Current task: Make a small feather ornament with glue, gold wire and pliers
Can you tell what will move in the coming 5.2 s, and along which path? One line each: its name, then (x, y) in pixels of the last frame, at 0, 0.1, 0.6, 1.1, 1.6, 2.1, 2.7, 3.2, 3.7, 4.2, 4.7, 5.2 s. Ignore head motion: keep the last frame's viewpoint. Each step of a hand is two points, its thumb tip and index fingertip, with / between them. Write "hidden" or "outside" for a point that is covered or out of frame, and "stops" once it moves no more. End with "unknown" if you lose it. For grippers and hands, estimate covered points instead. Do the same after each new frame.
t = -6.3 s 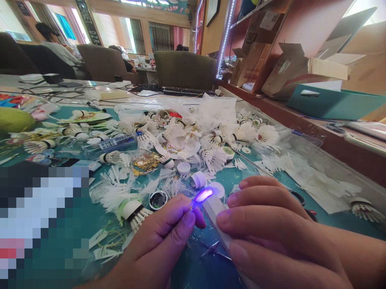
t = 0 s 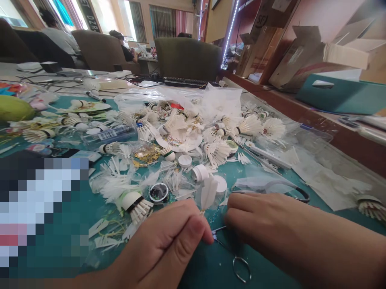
white feather ornament on gold wire: (207, 195) (206, 195) (204, 191) (190, 182) (209, 201) (202, 191) (195, 186) (192, 189) (186, 184) (183, 183) (178, 179) (178, 180)
small steel scissors: (226, 245) (225, 244) (228, 247) (233, 237) (225, 237) (221, 232) (224, 233) (224, 232) (223, 231) (221, 213) hidden (207, 226)
left hand: (211, 210)/(206, 257) (211, 209)/(212, 253) (212, 207)/(212, 228) (207, 195)/(202, 224) (205, 202)/(193, 232) (203, 201)/(197, 221) (209, 204)/(198, 243) (205, 205)/(203, 243) (203, 200)/(201, 239) (204, 201)/(199, 238) (202, 199)/(197, 222) (196, 197)/(182, 237)
right hand: (234, 237)/(231, 240) (237, 233)/(233, 237) (234, 221)/(228, 228) (240, 212)/(242, 232) (227, 225)/(215, 234) (225, 240)/(210, 242) (227, 236)/(218, 243) (218, 225)/(215, 245) (209, 228)/(195, 251) (212, 205)/(206, 233) unknown

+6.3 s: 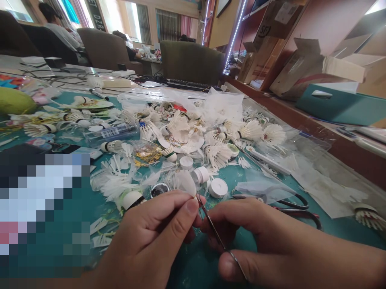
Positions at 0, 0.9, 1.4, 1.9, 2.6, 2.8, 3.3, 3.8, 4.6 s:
white feather ornament on gold wire: (188, 185) (194, 191) stops
left hand: (202, 199)/(197, 235) (200, 206)/(209, 240) (202, 205)/(209, 242) (205, 208)/(212, 243) (222, 196)/(222, 219) (225, 192)/(223, 214) (204, 210)/(211, 248) (203, 210)/(208, 255) (205, 211)/(212, 251)
right hand: (209, 267)/(215, 257) (197, 277)/(206, 262) (197, 266)/(211, 257) (199, 271)/(213, 257) (201, 268)/(213, 256) (200, 271)/(210, 257) (196, 279)/(208, 257) (201, 277)/(207, 258) (201, 276)/(207, 256)

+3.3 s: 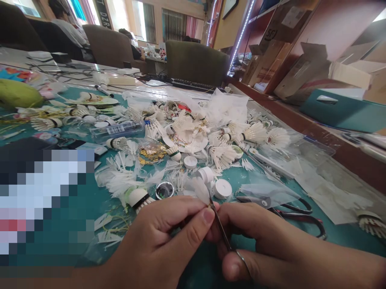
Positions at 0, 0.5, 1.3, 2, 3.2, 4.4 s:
left hand: (211, 209)/(218, 247) (211, 209)/(216, 254) (213, 210)/(220, 250) (213, 215)/(223, 252) (213, 215)/(219, 259) (214, 212)/(219, 263)
right hand: (207, 277)/(214, 257) (213, 276)/(214, 257) (211, 275)/(214, 255) (213, 275)/(217, 257) outside/(219, 262) (220, 287)/(210, 259)

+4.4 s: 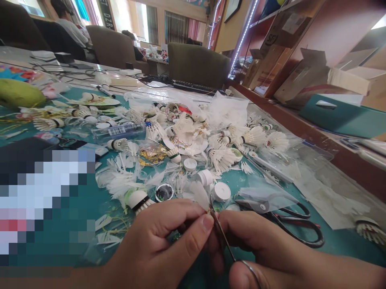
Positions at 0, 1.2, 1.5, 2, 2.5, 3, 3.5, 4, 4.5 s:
small steel scissors: (226, 242) (227, 238) (225, 239) (224, 238) (224, 238) (225, 238) (225, 238) (224, 236) (222, 235)
left hand: (213, 215)/(217, 266) (214, 213)/(216, 249) (212, 214)/(216, 251) (226, 210)/(219, 232) (209, 213)/(210, 251) (211, 212)/(215, 252) (212, 213)/(216, 251) (210, 212)/(211, 250) (209, 212)/(211, 249)
right hand: outside/(208, 262) (218, 283)/(217, 262) (216, 280)/(217, 262) (211, 275)/(218, 258) (208, 274)/(223, 262) (215, 274)/(221, 265) (213, 274)/(219, 265) (209, 274)/(220, 262) (207, 266)/(222, 260)

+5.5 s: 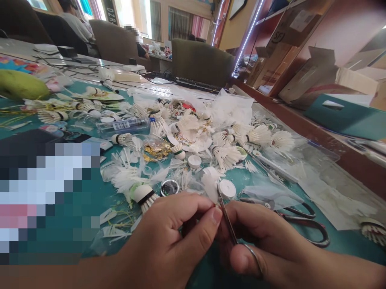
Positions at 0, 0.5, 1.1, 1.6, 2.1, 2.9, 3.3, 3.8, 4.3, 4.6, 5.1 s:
left hand: (216, 207)/(218, 242) (217, 207)/(219, 243) (216, 208)/(218, 241) (219, 210)/(222, 241) (217, 210)/(221, 241) (224, 213)/(226, 240) (225, 212)/(221, 229) (225, 211)/(222, 233) (225, 215)/(221, 237) (231, 219)/(222, 234) (227, 215)/(219, 233)
right hand: (222, 262)/(233, 255) (221, 263)/(234, 258) (223, 260)/(231, 255) (224, 264)/(232, 256) (223, 263)/(232, 257) (227, 263)/(230, 252) (226, 264)/(231, 255) (223, 270)/(231, 259) (224, 273)/(222, 253) (223, 273)/(221, 253) (225, 276)/(223, 253)

